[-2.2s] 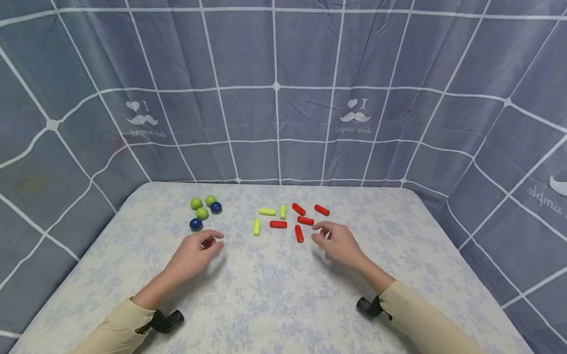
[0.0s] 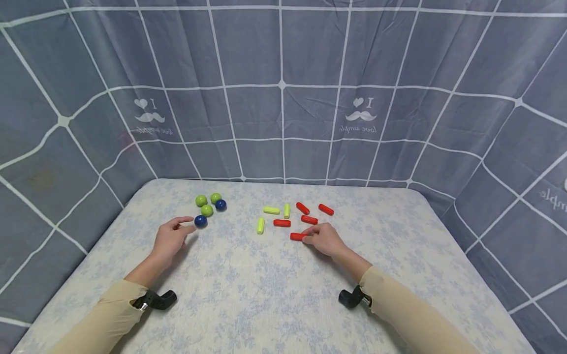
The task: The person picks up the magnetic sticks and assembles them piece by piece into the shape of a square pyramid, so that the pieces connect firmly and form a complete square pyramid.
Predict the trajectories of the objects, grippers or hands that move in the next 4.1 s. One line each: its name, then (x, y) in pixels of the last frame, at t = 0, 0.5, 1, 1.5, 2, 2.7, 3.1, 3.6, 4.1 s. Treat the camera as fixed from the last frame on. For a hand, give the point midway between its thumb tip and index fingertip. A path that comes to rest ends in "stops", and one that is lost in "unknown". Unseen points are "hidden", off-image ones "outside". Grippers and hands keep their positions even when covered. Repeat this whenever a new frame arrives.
dark blue magnetic ball: (200, 221) (200, 221) (200, 221) (205, 224) (209, 229) (222, 234) (231, 237) (247, 241) (254, 242)
left hand: (190, 223) (194, 218) (196, 219) (200, 223) (204, 228) (219, 235) (227, 237) (244, 241) (252, 241)

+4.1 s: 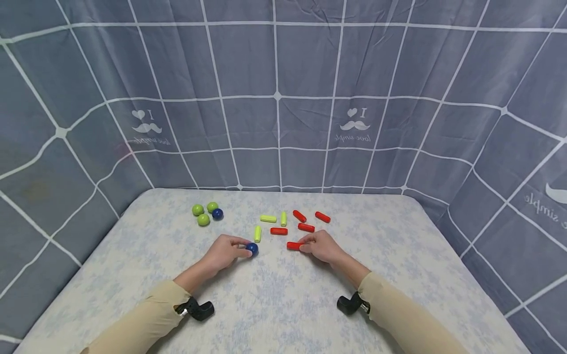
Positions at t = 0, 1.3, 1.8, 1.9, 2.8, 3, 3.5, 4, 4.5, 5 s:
dark blue magnetic ball: (252, 250) (270, 248) (273, 248) (273, 248) (274, 248) (273, 248) (274, 249) (282, 253) (287, 256) (287, 256)
left hand: (249, 249) (268, 247) (271, 247) (271, 247) (271, 249) (271, 249) (272, 250) (276, 256) stops
right hand: (296, 247) (291, 249) (288, 249) (288, 249) (291, 246) (293, 248) (289, 254) (284, 255) stops

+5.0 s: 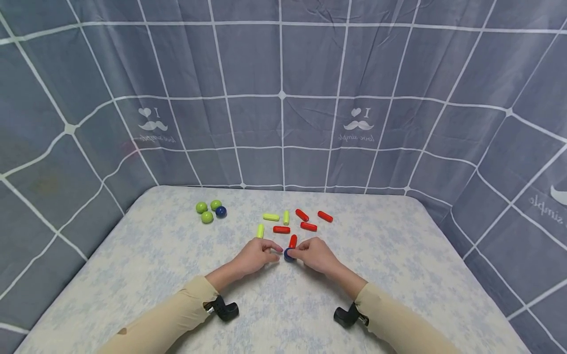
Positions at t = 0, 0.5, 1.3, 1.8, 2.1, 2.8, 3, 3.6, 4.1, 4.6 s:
red magnetic stick: (293, 242) (293, 242) (288, 241) (286, 240) (281, 241) (279, 245) stops
left hand: (278, 256) (272, 255) (261, 254) (250, 251) (242, 247) (226, 238) (222, 236) (210, 226) (203, 217) (201, 213)

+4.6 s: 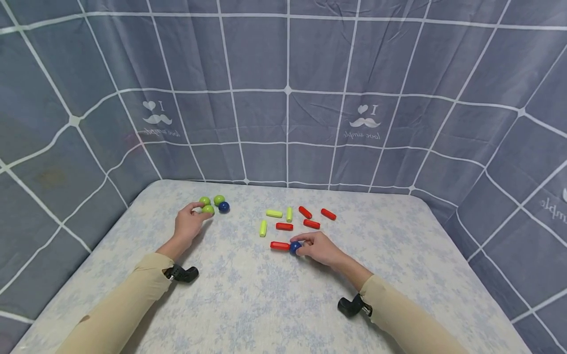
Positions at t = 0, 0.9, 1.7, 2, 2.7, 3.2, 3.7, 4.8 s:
green magnetic ball: (208, 210) (211, 211) (212, 218) (216, 223) (232, 236) (244, 242) (255, 245) (264, 246)
left hand: (204, 208) (207, 209) (209, 218) (213, 221) (230, 235) (242, 241) (253, 244) (262, 244)

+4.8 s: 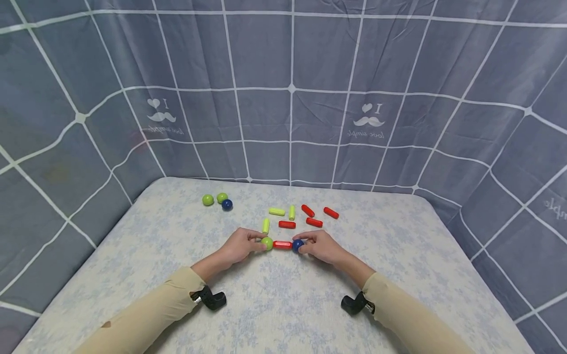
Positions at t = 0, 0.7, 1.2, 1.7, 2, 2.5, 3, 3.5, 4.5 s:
red magnetic stick: (283, 245) (283, 246) (284, 248) (286, 250) (285, 249) (286, 250) (287, 250) (289, 251) (297, 251)
green magnetic ball: (267, 244) (267, 244) (268, 247) (270, 248) (270, 248) (270, 249) (271, 250) (272, 251) (286, 262)
left hand: (265, 242) (265, 243) (267, 246) (267, 248) (268, 248) (268, 249) (268, 249) (270, 251) (285, 265)
right hand: (293, 246) (294, 245) (295, 248) (297, 248) (302, 239) (312, 222) (313, 220) (307, 239) (306, 251)

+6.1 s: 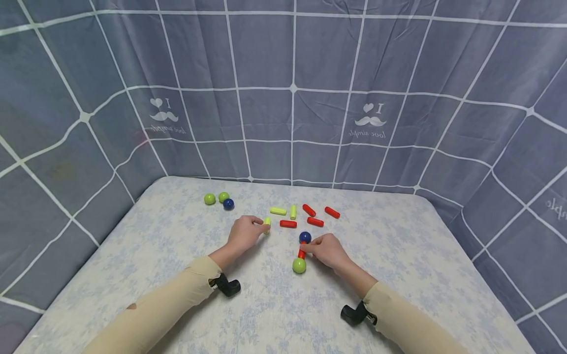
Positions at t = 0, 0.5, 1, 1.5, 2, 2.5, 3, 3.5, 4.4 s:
yellow-green magnetic stick: (267, 224) (269, 224) (269, 225) (274, 227) (283, 231) (287, 233) stops
left hand: (264, 226) (267, 230) (264, 229) (270, 230) (278, 234) (282, 236) (284, 238) (284, 238) (263, 219)

